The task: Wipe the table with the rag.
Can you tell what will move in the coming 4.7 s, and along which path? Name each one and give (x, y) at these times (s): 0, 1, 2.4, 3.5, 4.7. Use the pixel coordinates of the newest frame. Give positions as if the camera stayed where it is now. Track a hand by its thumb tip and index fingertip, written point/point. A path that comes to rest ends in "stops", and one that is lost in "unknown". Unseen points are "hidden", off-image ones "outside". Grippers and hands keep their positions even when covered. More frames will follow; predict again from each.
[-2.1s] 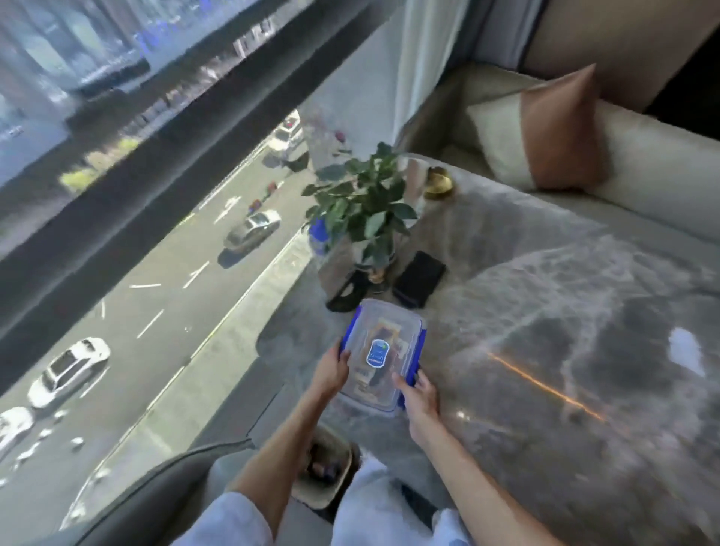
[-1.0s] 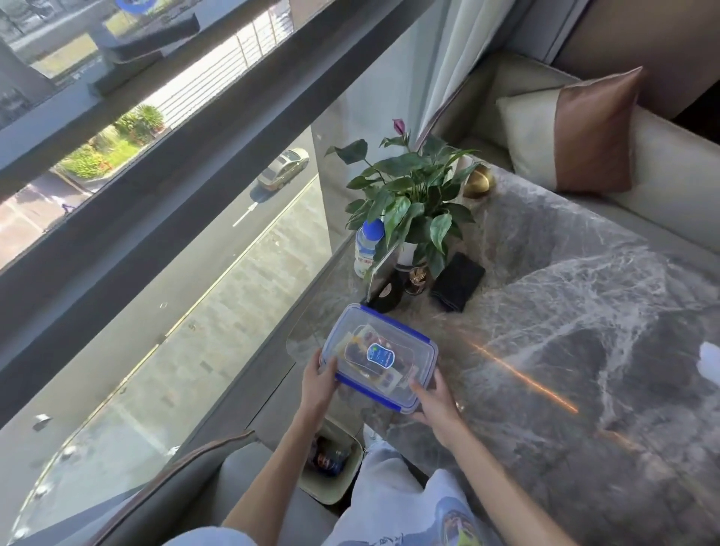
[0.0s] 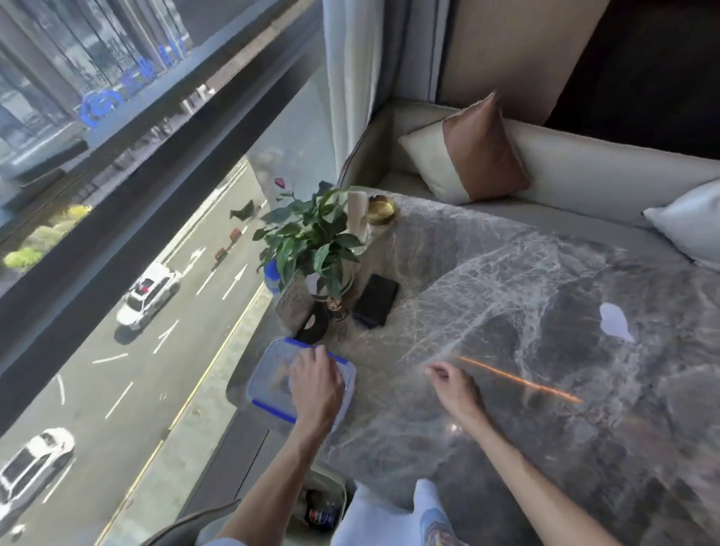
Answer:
clear plastic box with blue clips: (295, 385) (310, 368) stops
dark gray rag: (376, 301) (383, 294) (460, 328) outside (665, 387)
left hand: (328, 366)/(326, 366) (375, 291)/(366, 289) (461, 310)/(459, 313) outside (692, 378)/(708, 362)
right hand: (426, 371)/(426, 372) (396, 286)/(398, 286) (476, 305)/(465, 301) outside outside/(695, 376)

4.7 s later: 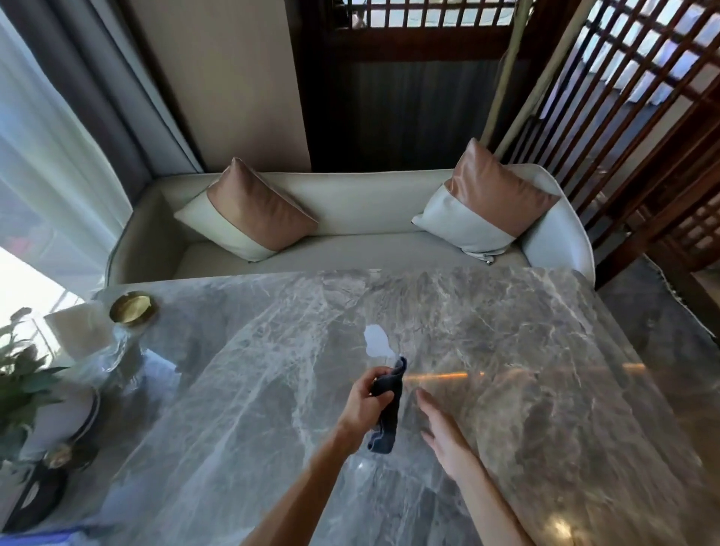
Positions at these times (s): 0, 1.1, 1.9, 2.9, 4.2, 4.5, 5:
dark gray rag: (388, 408) (439, 394) (419, 323) (375, 340) (360, 351) (357, 392) (393, 317)
left hand: (386, 400)/(395, 379) (405, 410)/(403, 387) (332, 385)/(323, 362) (314, 384)/(305, 359) stops
right hand: (413, 389)/(408, 386) (448, 384)/(436, 384) (412, 327)/(416, 327) (349, 346)/(360, 330) (347, 355)/(353, 340) (361, 406)/(345, 395) (387, 326)/(379, 315)

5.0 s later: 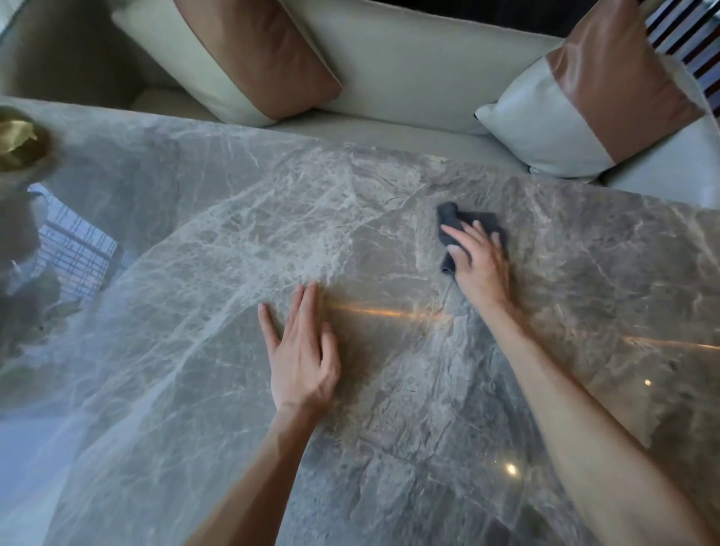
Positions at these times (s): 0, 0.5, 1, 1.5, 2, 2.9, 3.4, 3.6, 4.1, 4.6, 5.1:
dark gray rag: (468, 235) (458, 272) (454, 286) (441, 322) (393, 451) (565, 493) (483, 520) (409, 531) (160, 470) (186, 394) outside
left hand: (320, 328)/(311, 282) (320, 326)/(312, 284) (306, 323)/(297, 286) (312, 326)/(302, 287) (326, 332)/(313, 291) (511, 497)/(510, 477) outside/(421, 465) outside/(399, 471) (58, 540)/(82, 461) (109, 414)/(139, 399) outside
right hand: (454, 249)/(443, 230) (449, 283)/(435, 262) (449, 303)/(429, 287) (436, 348)/(414, 324) (395, 471)/(365, 468) (661, 372)/(520, 418) (508, 479)/(480, 484) (412, 473)/(368, 475) (177, 456)/(159, 430) (209, 373)/(214, 351) outside

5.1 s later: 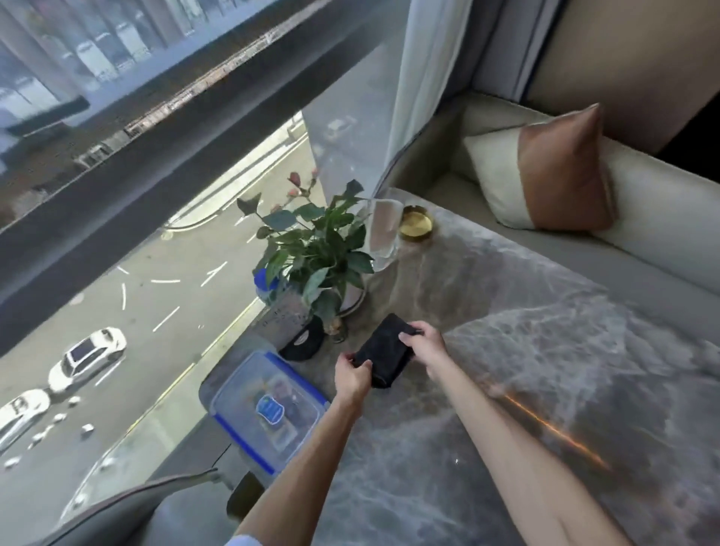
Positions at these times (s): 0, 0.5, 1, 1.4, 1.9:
dark gray rag: (385, 350) (373, 351) (372, 353) (367, 347) (368, 345)
left hand: (369, 364)/(361, 358) (355, 366)/(345, 370) (355, 366)/(340, 368) (353, 365)/(335, 364) (376, 372)/(354, 342)
right hand: (401, 337)/(402, 329) (390, 327)/(394, 328) (391, 334)/(398, 332) (382, 329)/(389, 323) (375, 354)/(365, 326)

